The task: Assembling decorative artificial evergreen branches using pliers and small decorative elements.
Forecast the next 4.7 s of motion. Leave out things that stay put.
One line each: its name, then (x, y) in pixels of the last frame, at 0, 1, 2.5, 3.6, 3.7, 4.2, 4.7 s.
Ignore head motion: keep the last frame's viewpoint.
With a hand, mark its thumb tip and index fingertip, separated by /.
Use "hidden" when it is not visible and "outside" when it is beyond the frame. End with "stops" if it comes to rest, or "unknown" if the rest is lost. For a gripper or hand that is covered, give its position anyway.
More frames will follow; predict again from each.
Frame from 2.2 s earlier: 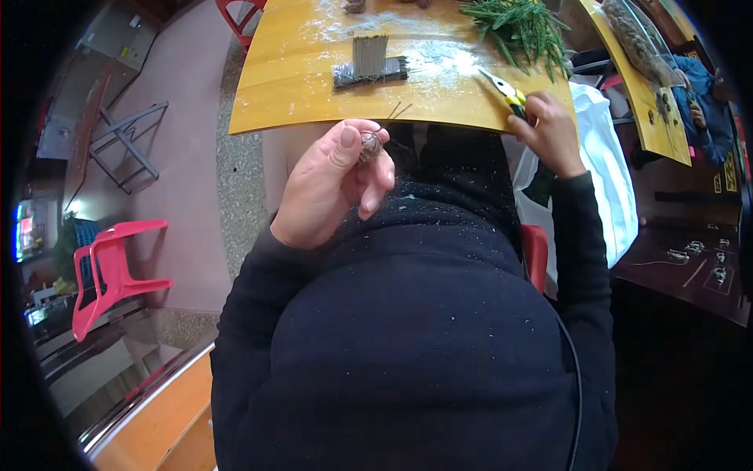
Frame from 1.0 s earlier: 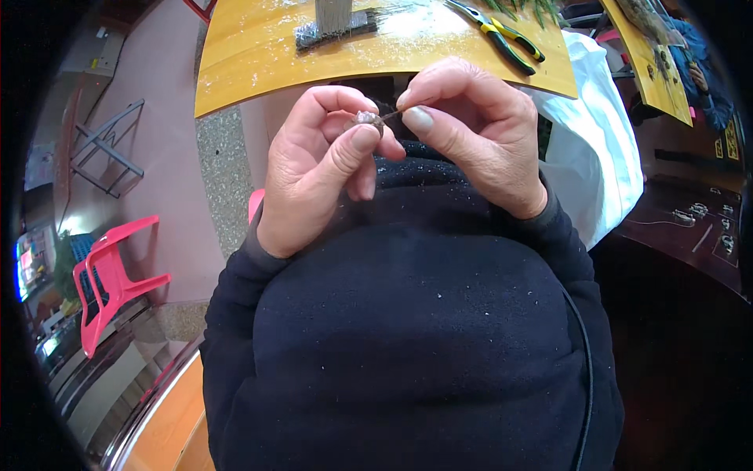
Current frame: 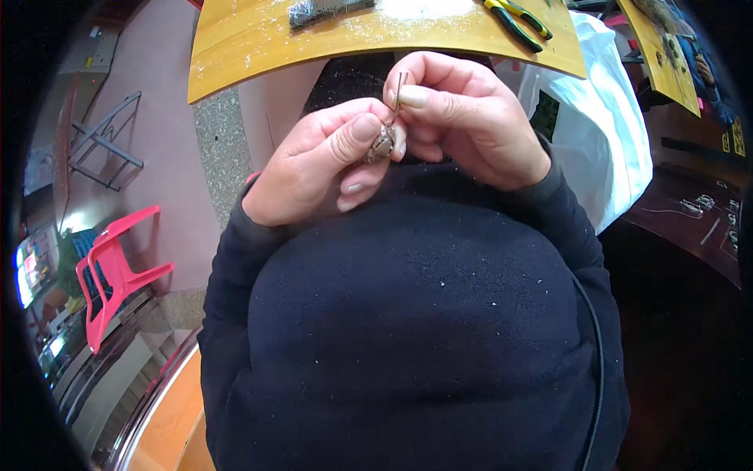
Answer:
small brown pine cone with wire stem: (381, 144) (379, 117) (581, 52) (454, 91) (444, 86) (443, 106) (446, 92)
left hand: (365, 103)/(400, 149) (356, 89)/(398, 111) (554, 36)/(556, 41) (444, 80)/(447, 71) (428, 67)/(441, 67) (434, 95)/(437, 87) (461, 104)/(457, 80)
right hand: (411, 89)/(396, 99) (433, 105)/(432, 85) (604, 66)/(638, 62) (487, 92)/(495, 78) (489, 92)/(496, 79) (467, 105)/(473, 85) (487, 97)/(493, 82)

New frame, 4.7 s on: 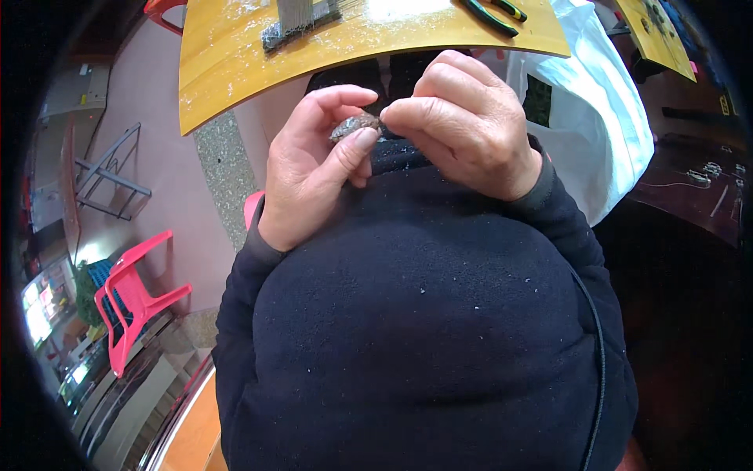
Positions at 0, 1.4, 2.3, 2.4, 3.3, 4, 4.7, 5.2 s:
small brown pine cone with wire stem: (355, 127) (263, 147) (267, 144) (267, 144) (265, 155) (266, 155) (261, 163) (269, 156)
yellow and black needle-nose pliers: (482, 7) (462, 123) (423, 131) (423, 132) (423, 137) (418, 147) (412, 148) (409, 149)
left hand: (372, 135)/(368, 110) (234, 145)/(276, 123) (259, 149)/(274, 123) (261, 149)/(276, 123) (244, 147)/(270, 115) (237, 138)/(282, 128) (281, 170)/(262, 134) (276, 169)/(262, 150)
right hand: (402, 119)/(397, 107) (466, 214)/(477, 180) (415, 221)/(438, 185) (416, 218)/(440, 184) (414, 211)/(436, 182) (406, 216)/(433, 191) (408, 227)/(436, 199) (411, 223)/(446, 198)

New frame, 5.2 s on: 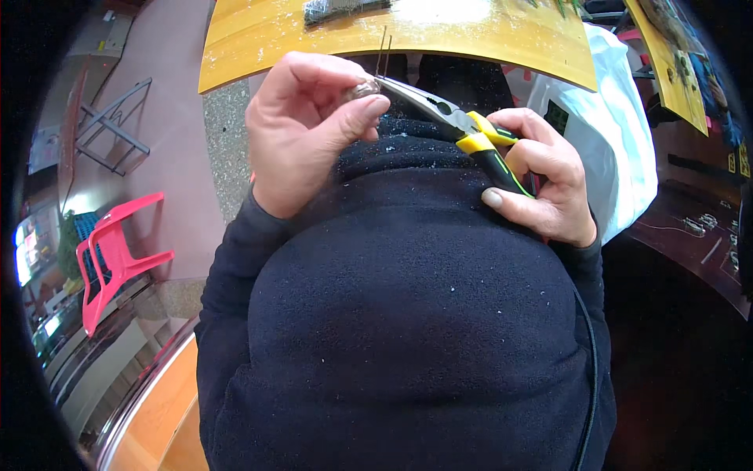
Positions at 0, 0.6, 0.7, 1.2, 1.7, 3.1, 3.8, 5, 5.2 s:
small brown pine cone with wire stem: (365, 92) (367, 101) (374, 103) (371, 90) (386, 95) (389, 99) (399, 103) (446, 118) (441, 120)
yellow and black needle-nose pliers: (476, 134) (489, 148) (491, 147) (522, 94) (514, 11) (560, 47) stops
left hand: (371, 108)/(357, 84) (381, 116)/(359, 86) (368, 115)/(362, 88) (349, 86)/(361, 73) (366, 86)/(374, 71) (385, 91)/(399, 75) (393, 107)/(400, 77) (440, 122)/(440, 94) (440, 130)/(440, 103)
right hand: (490, 202)/(522, 185) (519, 219)/(533, 199) (517, 216)/(531, 197) (530, 149)/(556, 147) (522, 16)/(534, 4) (448, 131)/(429, 126) (458, 107)/(452, 98) (459, 90)/(470, 89) (454, 103)/(463, 101)

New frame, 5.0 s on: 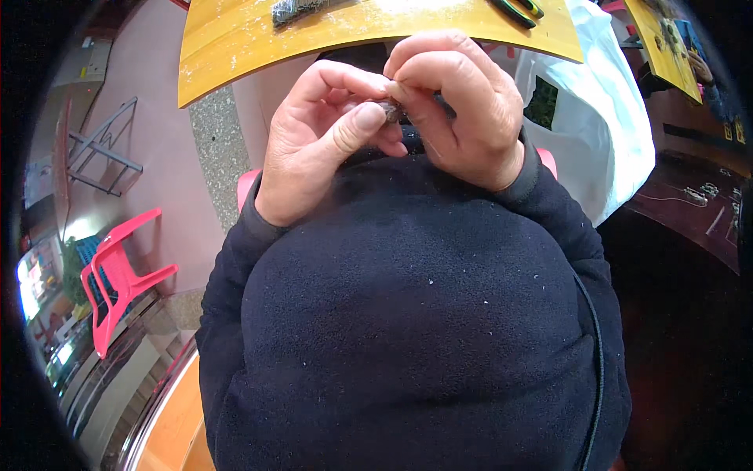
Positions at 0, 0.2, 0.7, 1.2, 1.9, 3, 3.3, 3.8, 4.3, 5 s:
small brown pine cone with wire stem: (387, 111) (381, 114) (395, 103) (399, 103) (416, 105) (446, 94) (467, 93) (445, 75) (437, 66) (467, 91)
left hand: (381, 116)/(379, 86) (383, 125)/(381, 95) (393, 104)/(389, 84) (407, 110)/(402, 85) (406, 114)/(410, 91) (443, 103)/(450, 75) (458, 86)/(471, 75) (429, 47)/(458, 57) (411, 44)/(443, 42) (464, 101)/(470, 80)
right hand: (398, 78)/(406, 74) (395, 93)/(400, 89) (406, 67)/(419, 65) (411, 74)/(421, 73) (427, 69)/(434, 67) (459, 59)/(468, 55) (477, 55)/(483, 52) (490, 49)/(489, 24) (471, 115)/(461, 98) (489, 79)/(500, 64)

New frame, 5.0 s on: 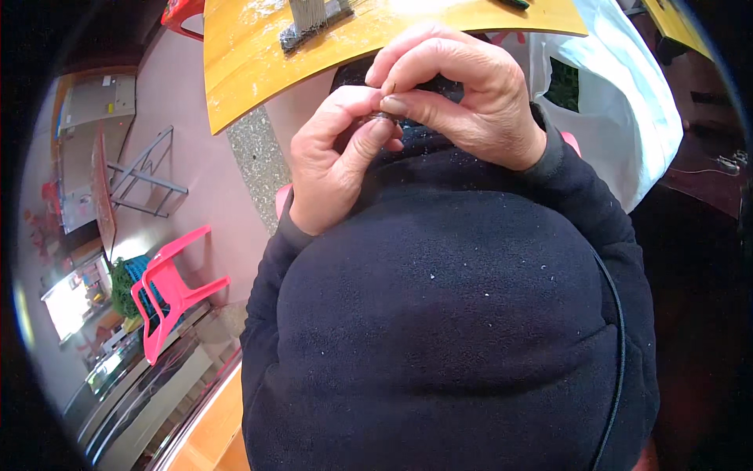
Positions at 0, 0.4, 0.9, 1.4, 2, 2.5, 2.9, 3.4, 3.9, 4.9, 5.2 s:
small brown pine cone with wire stem: (381, 118) (375, 125) (368, 124) (362, 124) (298, 135) (215, 196) (221, 204) (229, 214) (245, 223) (269, 194) (275, 179)
yellow and black needle-nose pliers: (515, 4) (515, 4) (515, 4) (515, 4) outside outside (451, 98) (440, 117) (443, 121) (456, 122) (457, 127)
left hand: (387, 125)/(393, 104) (388, 136)/(389, 111) (379, 130)/(378, 105) (377, 131)/(373, 112) (315, 130)/(316, 120) (219, 193)/(230, 181) (195, 201)/(215, 194) (212, 196)/(235, 204) (235, 206)/(256, 222) (258, 173)/(285, 191) (272, 180)/(290, 167)
right hand: (391, 105)/(392, 91) (389, 106)/(390, 93) (382, 109)/(378, 99) (380, 113)/(379, 98) outside outside (347, 190)/(349, 162) (356, 225)/(377, 174) (368, 220)/(384, 175) (384, 199)/(400, 166) (381, 201)/(406, 170)

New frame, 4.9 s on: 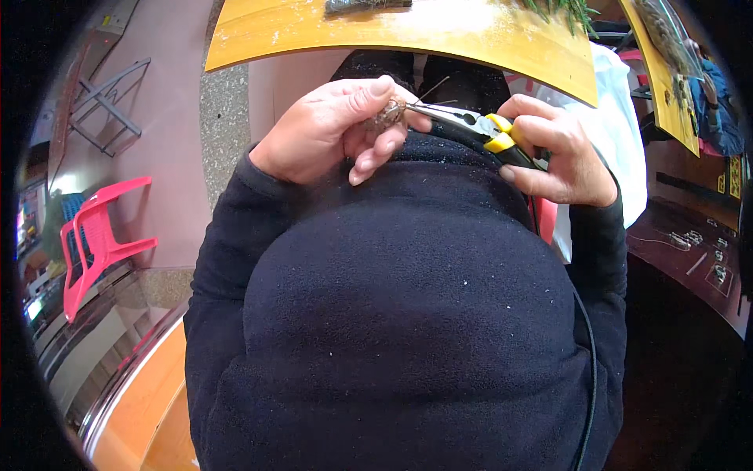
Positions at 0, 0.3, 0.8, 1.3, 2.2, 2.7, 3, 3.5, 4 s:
small brown pine cone with wire stem: (386, 115) (399, 102) (402, 87) (423, 93) (424, 96) (416, 85) (427, 85) (421, 72) (417, 79)
yellow and black needle-nose pliers: (498, 134) (500, 138) (504, 136) (505, 146) (503, 148) (504, 145) (509, 146) (534, 129) (513, 120)
left hand: (387, 81)/(413, 122) (403, 100)/(421, 98) (388, 63)/(415, 64) (419, 99)/(426, 72) (414, 88)/(421, 80) (404, 62)/(408, 53) (418, 78)/(419, 68) (408, 61)/(426, 47) (399, 63)/(425, 49)
right hand: (508, 181)/(530, 155) (506, 182)/(530, 161) (510, 181)/(535, 163) (512, 189)/(539, 170) (510, 188)/(536, 172) (510, 186)/(534, 172) (517, 188)/(539, 173) (535, 178)/(563, 162) (515, 172)/(546, 155)

